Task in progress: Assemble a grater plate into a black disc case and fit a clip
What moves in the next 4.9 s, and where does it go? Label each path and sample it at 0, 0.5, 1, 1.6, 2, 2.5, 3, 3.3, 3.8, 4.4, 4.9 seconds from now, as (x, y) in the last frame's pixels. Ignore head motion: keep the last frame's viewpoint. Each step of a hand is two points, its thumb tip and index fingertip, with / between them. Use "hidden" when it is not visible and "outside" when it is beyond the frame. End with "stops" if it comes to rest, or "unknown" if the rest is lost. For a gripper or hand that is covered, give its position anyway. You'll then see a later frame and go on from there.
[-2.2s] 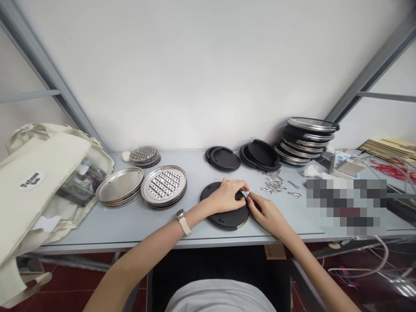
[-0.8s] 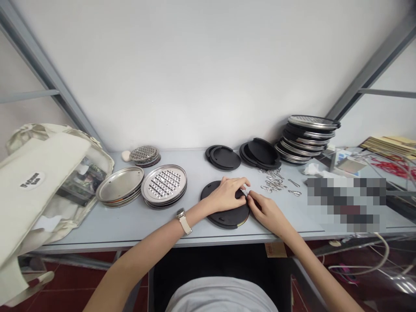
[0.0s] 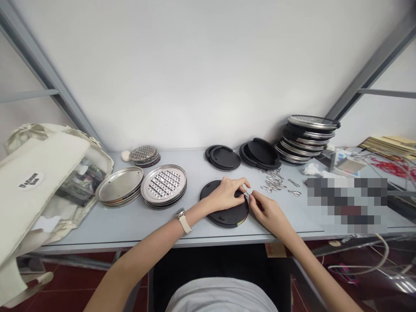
left hand: (244, 196)/(252, 189) (244, 194)/(249, 191) (240, 188)/(247, 190) (239, 194)/(248, 188) (241, 196)/(249, 187) stops

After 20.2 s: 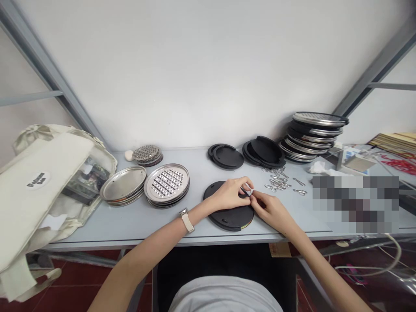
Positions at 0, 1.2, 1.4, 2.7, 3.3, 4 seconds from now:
right hand: (250, 198)/(257, 207) (253, 196)/(260, 204) (254, 194)/(259, 201) (251, 196)/(250, 201) stops

